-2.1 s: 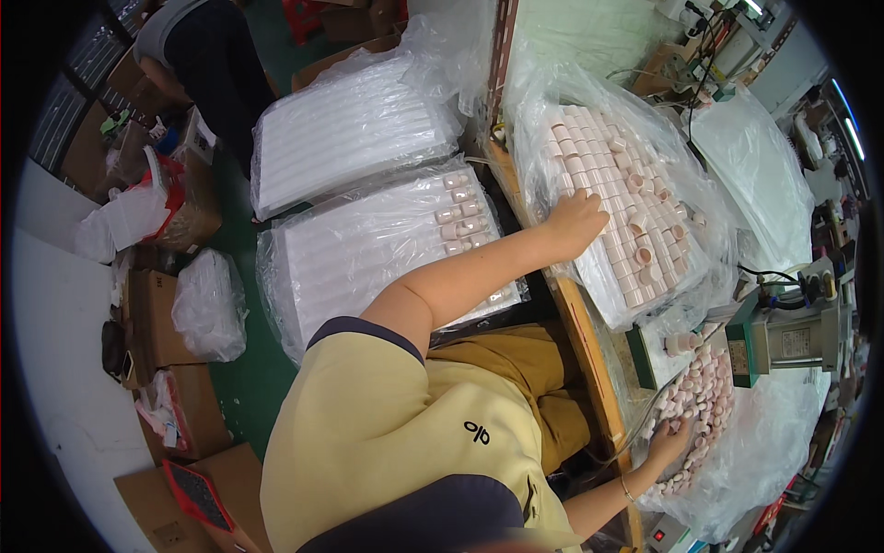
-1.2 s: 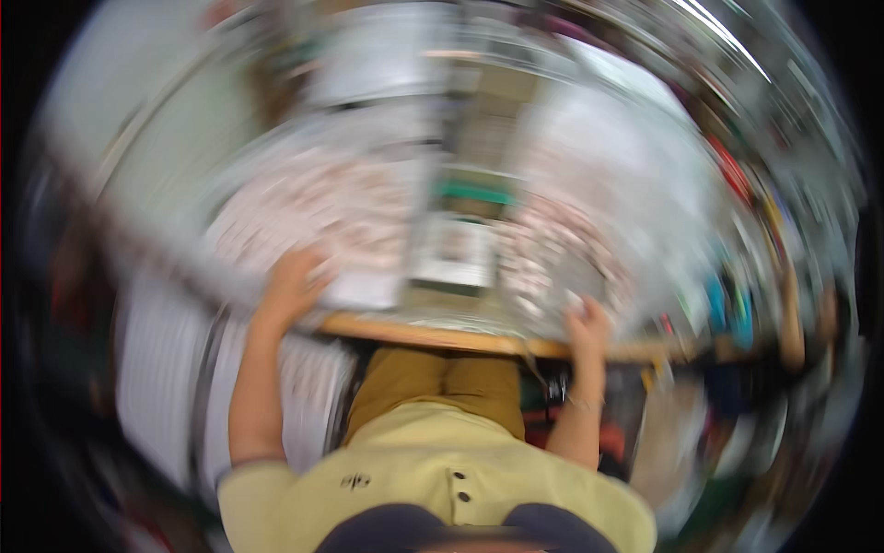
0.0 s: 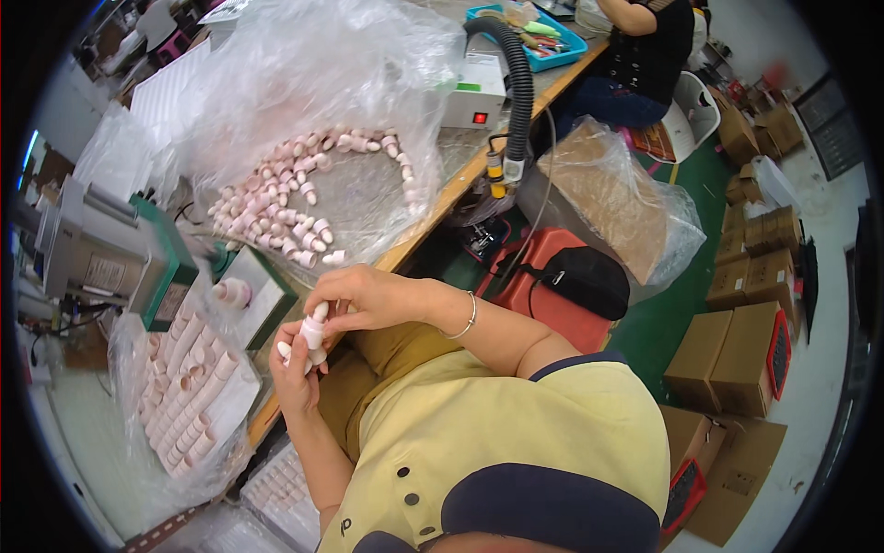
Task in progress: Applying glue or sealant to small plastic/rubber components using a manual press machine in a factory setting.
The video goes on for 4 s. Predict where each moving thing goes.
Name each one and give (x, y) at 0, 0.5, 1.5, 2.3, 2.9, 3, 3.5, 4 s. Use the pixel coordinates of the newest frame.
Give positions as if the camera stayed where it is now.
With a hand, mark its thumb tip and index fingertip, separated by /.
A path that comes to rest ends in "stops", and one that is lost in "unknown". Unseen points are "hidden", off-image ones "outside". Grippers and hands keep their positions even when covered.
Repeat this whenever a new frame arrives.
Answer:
bunch of pink caps with white tips: (287, 354) (288, 350) (213, 354) (480, 245) (448, 265) (377, 337) (270, 517) (277, 531)
pink cap with white tip: (232, 292) (232, 292) (223, 334) (497, 254) (460, 255) (390, 324) hidden hidden
pink cap with white tip: (314, 328) (314, 325) (228, 287) (232, 293) stops
left hand: (297, 335)/(305, 328) (304, 335)/(306, 326) (233, 339)/(194, 322) (500, 260)/(484, 211) (463, 271)/(436, 251) (397, 346)/(368, 330) (285, 510)/(274, 514) (280, 517)/(272, 523)
right hand: (332, 330)/(315, 312) (331, 328)/(316, 314) (237, 296)/(229, 277) (484, 233)/(481, 235) (501, 198)/(493, 204) (478, 203)/(469, 213) (367, 230)/(364, 240) (359, 200)/(361, 197)

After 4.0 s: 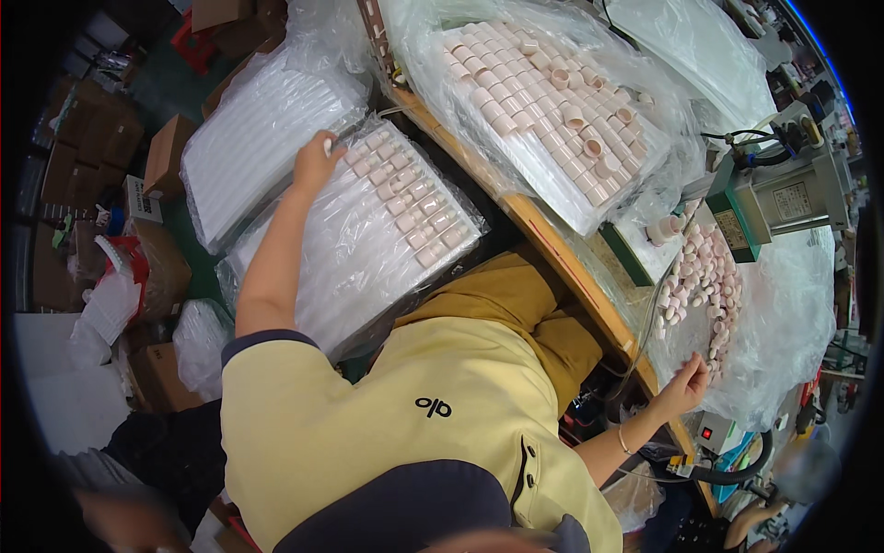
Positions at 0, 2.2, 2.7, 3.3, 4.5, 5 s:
pink cap with white tip: (663, 231) (663, 231) (663, 231) (616, 171) hidden (616, 246)
pink cap with white tip: hidden (665, 290) (663, 297) (679, 233) stops
left hand: (350, 158)/(340, 143) (642, 269)/(636, 274) (639, 290)/(643, 274) (635, 143)/(638, 156) (639, 256)/(633, 261) (635, 286)/(651, 263)
right hand: (697, 358)/(695, 356) (650, 300)/(668, 289) (645, 303)/(656, 294) (660, 228)/(676, 226) (650, 292)/(667, 276) (650, 288)/(655, 280)

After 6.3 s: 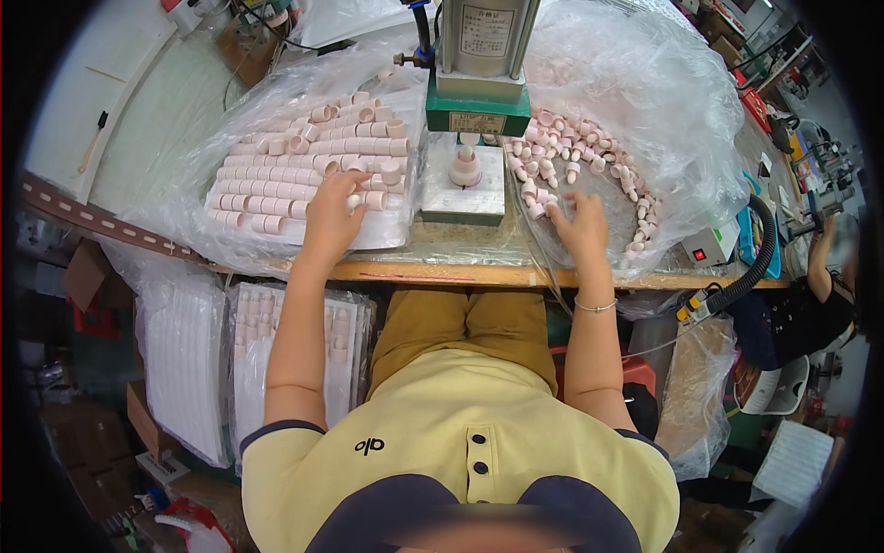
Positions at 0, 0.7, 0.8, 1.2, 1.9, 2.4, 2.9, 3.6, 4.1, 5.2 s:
pink cap with white tip: (354, 202) (385, 232) (421, 225) (439, 225) (421, 213) (408, 205) (545, 285) (646, 322) hidden hidden
pink cap with white tip: (434, 191) (403, 220) (442, 216) (454, 246) (434, 216) (419, 195) (565, 290) (652, 336) hidden hidden
pink cap with white tip: (466, 166) (466, 166) (466, 166) (466, 166) (461, 159) (436, 194) (582, 301) (661, 333) hidden hidden
pink cap with white tip: hidden (556, 211) (530, 213) (487, 231) (500, 168) (463, 162) stops
pink plastic sleeve: hidden (421, 220) (460, 218) (472, 231) hidden hidden hidden hidden hidden hidden
left hand: (365, 210)/(367, 184) (421, 232)/(418, 211) (455, 234)/(459, 209) (469, 226)/(477, 223) (466, 171)/(449, 144) (446, 212)/(419, 154) (567, 316)/(576, 254) (647, 341)/(654, 303) (331, 335)/(317, 318) (281, 334)/(274, 327)
right hand: (554, 211)/(568, 198) (547, 216)/(556, 206) (525, 220)/(529, 203) (493, 243)/(490, 215) (493, 185)/(500, 163) (467, 173)/(479, 144) (566, 293)/(564, 282) (667, 323)/(657, 316) (584, 292)/(574, 293) (576, 251)/(569, 251)

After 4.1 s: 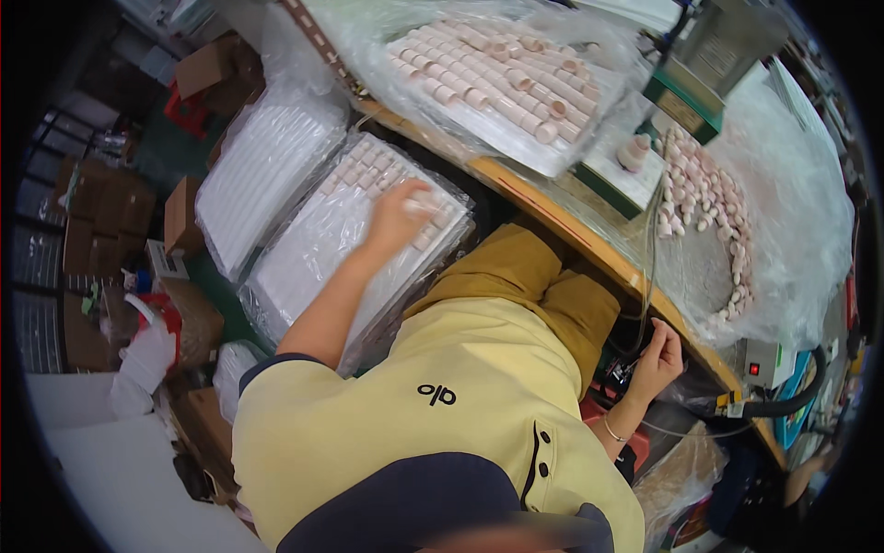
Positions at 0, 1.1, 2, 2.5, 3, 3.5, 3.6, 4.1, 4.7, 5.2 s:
pile of small pink and white parts: (704, 200) (704, 200) (704, 200) (704, 200) (704, 200) (704, 200) (704, 200) (704, 200) (716, 214) (714, 245)
left hand: (433, 216)/(432, 194) (378, 194)/(376, 184) (322, 241)/(301, 235) (306, 270)/(278, 260) (380, 223)/(376, 200) (407, 52)/(388, 44) (406, 63)/(389, 55) (437, 77)/(422, 54) (702, 162)/(709, 158) (745, 244)/(761, 244)
right hand: (664, 325)/(655, 322) (680, 285)/(673, 282) (697, 284)/(689, 280) (690, 277)/(685, 276) (689, 270)/(683, 276) (659, 235)/(674, 222) (656, 231)/(672, 218) (660, 262)/(678, 244) (724, 315)/(752, 331) (727, 281)/(746, 293)

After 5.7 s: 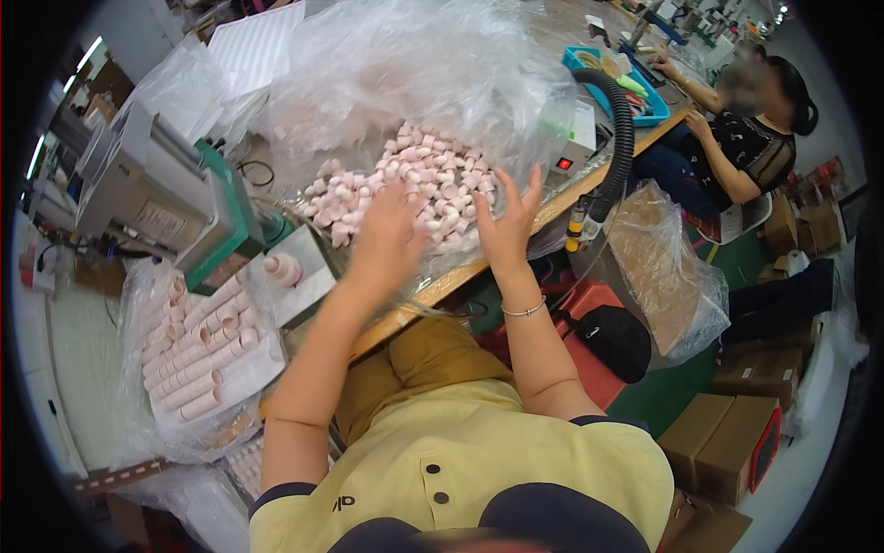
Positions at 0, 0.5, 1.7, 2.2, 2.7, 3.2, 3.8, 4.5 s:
pink cap with white tip: (283, 268) (283, 268) (283, 268) (283, 268) (237, 329) (237, 334) (238, 340) (280, 348)
pink cap with white tip: hidden hidden (340, 335) (329, 271) (278, 265) (277, 274) stops
pink cap with white tip: hidden hidden hidden hidden hidden hidden (395, 254) (355, 290)
left hand: (416, 228)/(417, 197) (339, 339)/(333, 321) (333, 343)/(326, 323) (305, 285)/(281, 268) (218, 315)/(219, 301) (258, 331)/(235, 312) (250, 325)/(237, 318) (299, 339)/(277, 324)
right hand: (479, 197)/(498, 175) (447, 251)/(442, 235) (353, 340)/(349, 323) (335, 278)/(331, 259) (291, 280)/(284, 248) (399, 251)/(392, 229) (394, 268)/(387, 244) (354, 300)/(348, 282)

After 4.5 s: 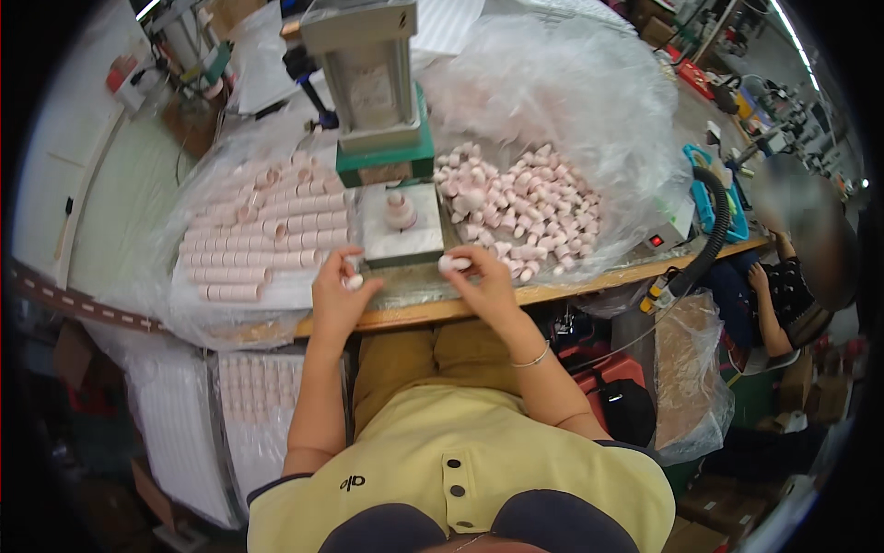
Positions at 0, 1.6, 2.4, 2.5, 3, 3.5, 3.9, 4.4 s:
pink cap with white tip: (352, 282) hidden (415, 314) (414, 319) (411, 321) (419, 322) (409, 311) (378, 206)
pink cap with white tip: (453, 264) (436, 288) (437, 298) (440, 299) (438, 304) (443, 303) (441, 310) (445, 217)
left hand: (378, 282)/(364, 259) (421, 275)/(428, 285) (423, 279)/(428, 294) (423, 284)/(429, 297) (423, 290)/(431, 297) (431, 296)/(438, 305) (429, 305)/(436, 304) (397, 210)/(381, 190)
right hand: (447, 272)/(450, 254) (449, 302)/(452, 279) (454, 307)/(450, 289) (455, 309)/(450, 290) (459, 317)/(456, 299) (456, 314)/(456, 295) (451, 323)/(452, 300) (433, 226)/(439, 208)

